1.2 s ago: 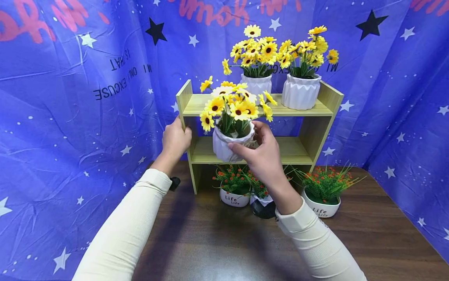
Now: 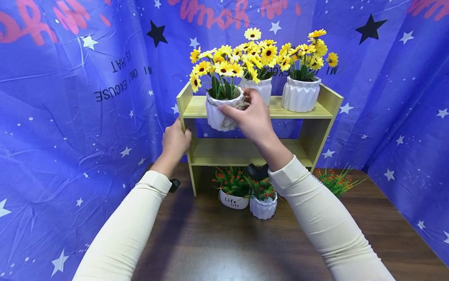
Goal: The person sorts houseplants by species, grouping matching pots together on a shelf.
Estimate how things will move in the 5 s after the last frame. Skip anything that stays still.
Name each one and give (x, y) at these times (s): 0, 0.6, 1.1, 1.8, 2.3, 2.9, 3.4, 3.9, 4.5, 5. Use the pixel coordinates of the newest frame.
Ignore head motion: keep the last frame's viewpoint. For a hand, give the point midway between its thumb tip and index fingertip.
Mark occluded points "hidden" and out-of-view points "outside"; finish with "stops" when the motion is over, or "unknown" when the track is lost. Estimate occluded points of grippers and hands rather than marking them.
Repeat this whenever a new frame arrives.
yellow daisies in white pot with twine: (224, 101) (219, 96) (214, 91) (212, 88) stops
right hand: (229, 98) (224, 92) (217, 91) (216, 85) (219, 84) (253, 113) (291, 157) (298, 184) (316, 197) (334, 201)

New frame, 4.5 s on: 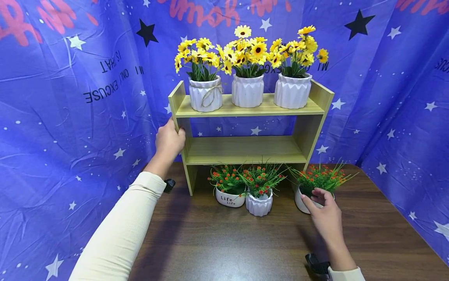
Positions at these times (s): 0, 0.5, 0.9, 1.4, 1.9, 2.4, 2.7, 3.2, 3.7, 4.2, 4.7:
orange-flowered plant in oval Life pot: (316, 193) (316, 193) (315, 194) (315, 193) (315, 193) (315, 193) (321, 189) (324, 179) (321, 171) (309, 159) (298, 151)
right hand: (310, 193) (328, 196) (326, 198) (324, 196) (322, 198) (323, 197) (329, 194) (331, 183) (329, 175) (318, 163) (307, 156)

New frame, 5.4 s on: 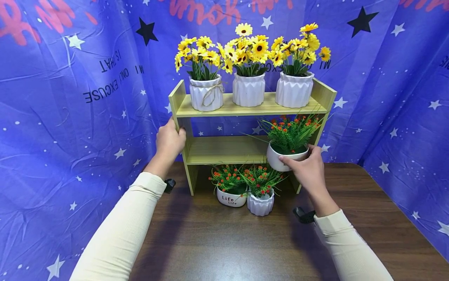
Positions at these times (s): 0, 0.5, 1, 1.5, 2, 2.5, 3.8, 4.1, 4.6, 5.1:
orange-flowered plant in oval Life pot: (289, 148) (286, 145) (284, 141) (282, 136) stops
right hand: (297, 151) (294, 146) (291, 143) (289, 138) (289, 136) (296, 140) (266, 194) stops

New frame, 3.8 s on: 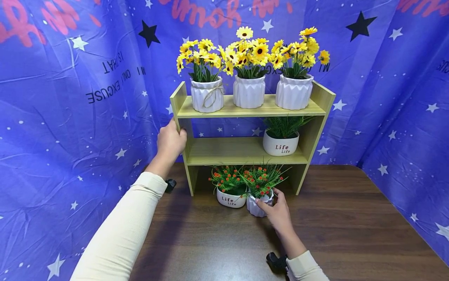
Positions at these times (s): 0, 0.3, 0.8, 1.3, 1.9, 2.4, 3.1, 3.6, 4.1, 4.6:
orange-flowered plant in ribbed white pot: (260, 195) (260, 195) (260, 195) (260, 196) (260, 195) (260, 195) (264, 194) (269, 189) (272, 179) (268, 158)
right hand: (266, 195) (265, 195) (265, 196) (265, 197) (265, 198) (264, 197) (268, 197) (274, 193) (277, 183) (272, 162)

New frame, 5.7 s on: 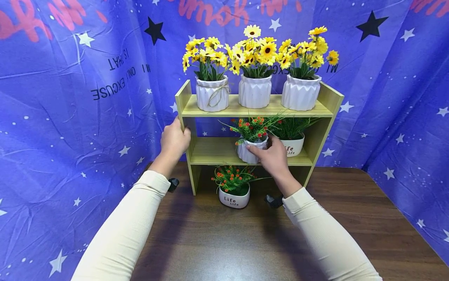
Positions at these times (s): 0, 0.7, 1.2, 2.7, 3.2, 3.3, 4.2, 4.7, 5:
right hand: (256, 140) (252, 136) (252, 134) (263, 182) (250, 192) (249, 193) (244, 192) stops

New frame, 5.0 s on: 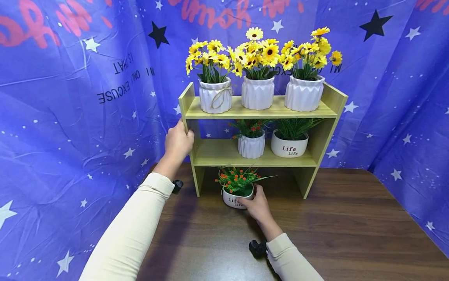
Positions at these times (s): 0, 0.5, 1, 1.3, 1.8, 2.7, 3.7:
orange-flowered plant in oval Life pot: (238, 191) (239, 192) (236, 195) (237, 191) (240, 181) (224, 152) (216, 143)
right hand: (246, 192) (246, 194) (244, 196) (246, 192) (249, 185) (234, 157) (225, 145)

